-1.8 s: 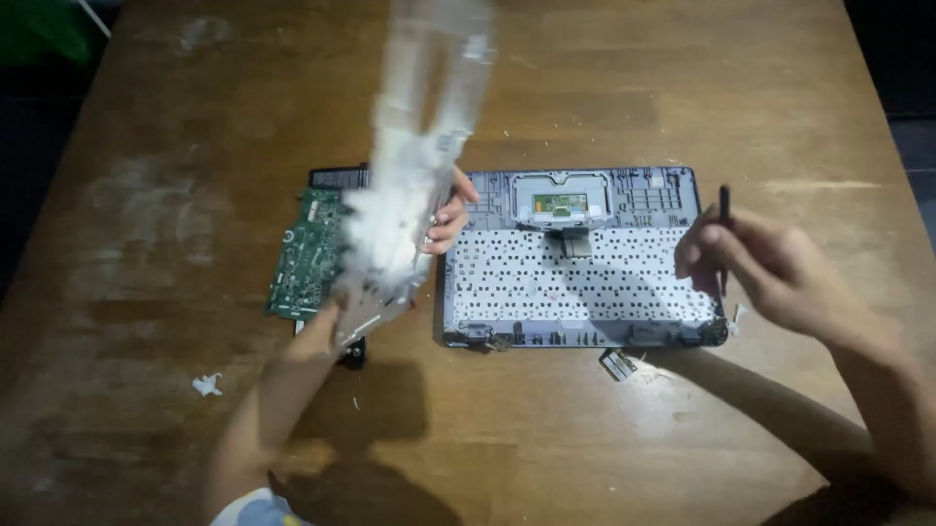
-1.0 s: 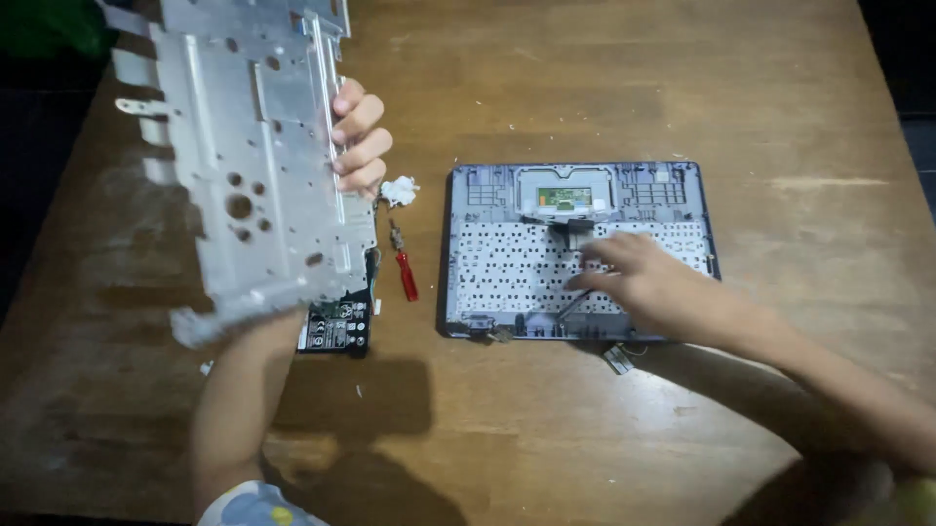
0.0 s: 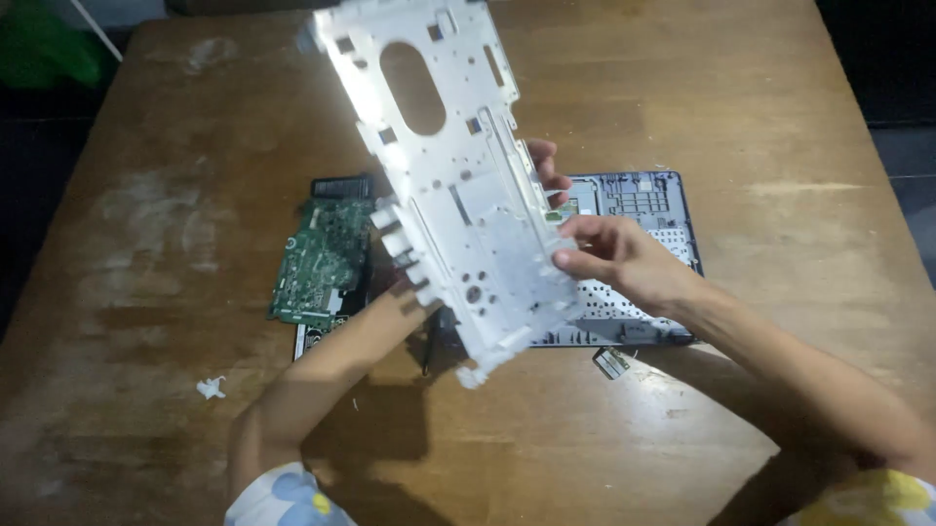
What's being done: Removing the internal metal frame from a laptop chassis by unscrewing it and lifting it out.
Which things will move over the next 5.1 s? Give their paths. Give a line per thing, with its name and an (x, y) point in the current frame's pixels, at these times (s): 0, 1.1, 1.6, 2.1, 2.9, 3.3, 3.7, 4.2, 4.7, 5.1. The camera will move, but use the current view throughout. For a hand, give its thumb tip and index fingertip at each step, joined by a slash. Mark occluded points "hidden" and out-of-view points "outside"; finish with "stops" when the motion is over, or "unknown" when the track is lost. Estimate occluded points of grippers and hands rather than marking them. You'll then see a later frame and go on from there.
silver metal frame plate: (453, 183) (570, 323) (561, 251) (564, 249) (565, 252) (572, 256) (567, 245) (567, 251) (553, 262) (561, 255)
dark flat ribbon cable: (564, 244) (564, 244) hidden hidden (560, 265) (566, 265) (563, 254) (564, 264) (560, 264) (573, 249)
left hand: (495, 155)/(534, 157) (457, 288)/(474, 265) (429, 222)/(441, 192) (436, 215)/(449, 191) (449, 220)/(460, 200) (457, 226)/(465, 206) (453, 226)/(460, 208) (453, 226)/(459, 206) (473, 236)/(474, 213) (468, 237)/(470, 214)
right hand: (551, 260)/(546, 254) (657, 270)/(654, 289) (669, 155)/(616, 189) (661, 169)/(617, 195) (655, 267)/(627, 275) (626, 217)/(601, 225) (617, 243)/(598, 246) (653, 362)/(621, 355) (572, 294)/(553, 283) (594, 244)/(577, 245)

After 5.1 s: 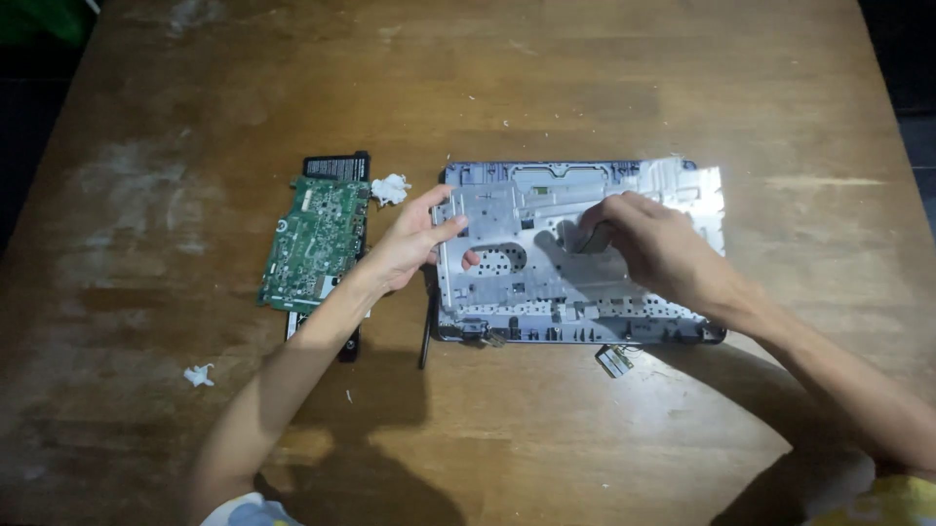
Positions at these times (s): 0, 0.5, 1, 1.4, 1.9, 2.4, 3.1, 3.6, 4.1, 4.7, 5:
silver metal frame plate: (570, 241) (565, 252) (569, 252) (566, 258) (565, 261) (562, 257) (756, 198) (618, 183) (585, 234) stops
left hand: (474, 220)/(476, 195) (465, 212)/(467, 193) (472, 214)/(472, 195) (466, 220)/(474, 197) (466, 220)/(476, 198) (469, 227)/(471, 181) (549, 237)/(553, 213) (495, 181)/(529, 208) (466, 194)/(478, 181) (449, 204)/(458, 193) (469, 209)/(463, 202)
right hand: (607, 232)/(589, 232) (590, 236)/(579, 246) (664, 219)/(652, 212) (697, 243)/(697, 200) (698, 247)/(680, 209) (704, 235)/(696, 221) (716, 179)/(672, 117) (674, 170)/(674, 174) (616, 207)/(612, 219) (651, 224)/(654, 241) (650, 234)/(656, 248)

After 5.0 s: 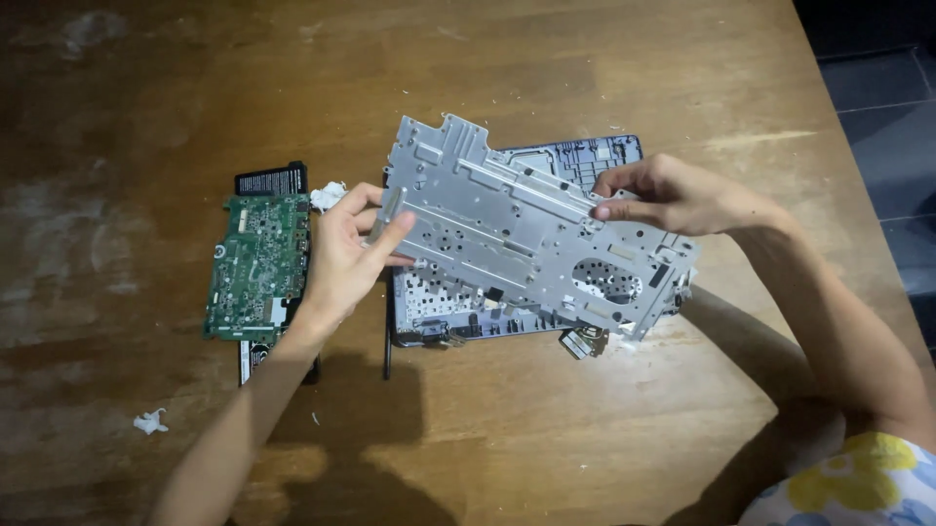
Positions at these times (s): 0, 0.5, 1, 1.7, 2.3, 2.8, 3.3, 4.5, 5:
silver metal frame plate: (529, 229) (507, 168) (522, 167) (520, 212) (503, 167) (532, 192) (537, 203) (543, 199) (550, 205)
dark flat ribbon cable: hidden hidden hidden hidden (525, 244) (521, 232) stops
left hand: (411, 213)/(405, 206) (243, 173)/(360, 145) (395, 193)/(372, 180) (367, 225)/(377, 208) (365, 220)/(369, 199) (391, 236)/(394, 213) (402, 238)/(406, 222) (402, 237)/(409, 221) (405, 241)/(412, 228)
right hand: (596, 217)/(604, 230) (648, 204)/(634, 174) (643, 161)/(619, 107) (637, 179)/(631, 169) (526, 269)/(527, 236) (555, 273)/(563, 261) (558, 265)/(560, 254) (518, 250)/(534, 250) (531, 240)/(548, 246)

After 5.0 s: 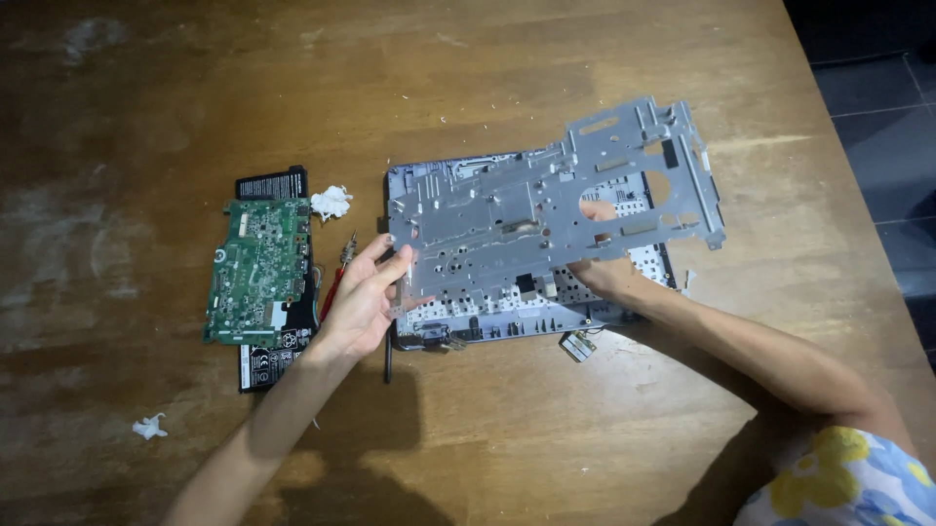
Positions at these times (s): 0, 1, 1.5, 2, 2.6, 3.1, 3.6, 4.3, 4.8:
silver metal frame plate: (548, 209) (530, 225) (522, 237) (519, 245) (520, 256) (517, 253) (523, 252) (528, 241) (521, 249)
dark flat ribbon cable: (519, 228) (518, 238) (523, 254) stops
left hand: (405, 245)/(412, 232) (404, 244)/(409, 235) (407, 245)/(406, 236) (402, 251)/(398, 241) (424, 267)/(419, 257) (418, 268)/(414, 262) (420, 272)/(414, 264) (420, 282)/(404, 269) (415, 289)/(399, 275)
right hand: (530, 244)/(547, 250) (592, 310)/(563, 296) (526, 277)/(514, 252) (537, 250)/(531, 249) (572, 233)/(564, 226) (629, 223)/(632, 178) (647, 219)/(635, 192) (657, 209)/(646, 173) (645, 208)/(644, 167)

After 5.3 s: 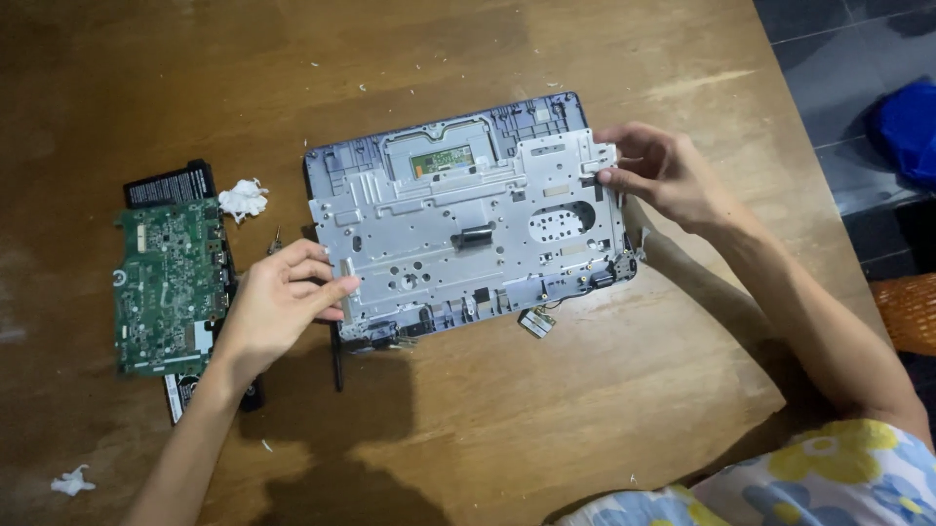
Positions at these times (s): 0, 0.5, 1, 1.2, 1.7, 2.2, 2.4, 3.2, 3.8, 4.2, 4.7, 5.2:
left hand: (356, 280)/(337, 268) (353, 285)/(338, 271) (359, 285)/(338, 272) (360, 286)/(336, 275) (351, 274)/(338, 266) (357, 284)/(339, 279) (358, 286)/(339, 279) (370, 299)/(329, 219) (383, 300)/(348, 215) (378, 299)/(352, 220) (363, 294)/(335, 204) (365, 296)/(326, 197)
right hand: (599, 184)/(593, 143) (598, 185)/(591, 145) (605, 181)/(594, 140) (607, 181)/(594, 142) (606, 181)/(594, 145) (604, 182)/(590, 142) (603, 184)/(587, 145) (598, 201)/(582, 155) (590, 209)/(575, 153) (581, 218)/(554, 148) (562, 238)/(530, 167) (558, 243)/(529, 176)

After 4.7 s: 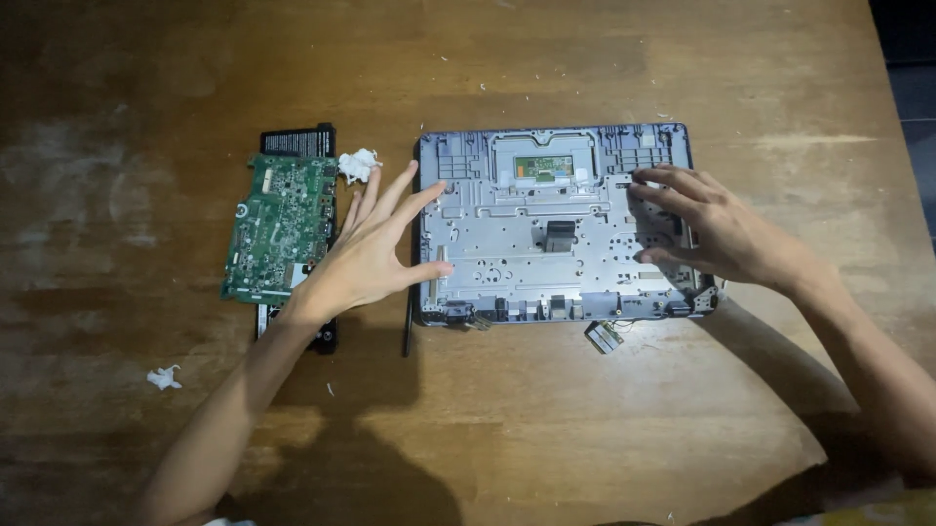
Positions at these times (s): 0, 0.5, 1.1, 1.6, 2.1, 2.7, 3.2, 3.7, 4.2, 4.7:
silver metal frame plate: (556, 241) (555, 242) (574, 239) (591, 237) (581, 240) (569, 240) (561, 250) stops
red-handled screwdriver: (375, 217) (375, 217) (375, 217) (375, 217) (375, 217) (375, 217) (375, 217) (364, 237) (381, 203) (530, 241)
left hand: (452, 271)/(445, 184) (452, 274)/(436, 177) (445, 274)/(469, 195) (444, 276)/(482, 201) (444, 273)/(484, 202) (469, 292)/(482, 214) (462, 295)/(482, 222) (348, 223)/(353, 218) (384, 218)/(379, 213) (531, 245)/(530, 223)
right hand: (647, 261)/(630, 188) (641, 266)/(625, 197) (699, 194)/(672, 178) (709, 193)/(678, 199) (699, 217)/(686, 210) (671, 238)/(685, 200) (656, 245)/(641, 208) (655, 249)/(626, 212) (646, 261)/(625, 201) (535, 264)/(521, 265)

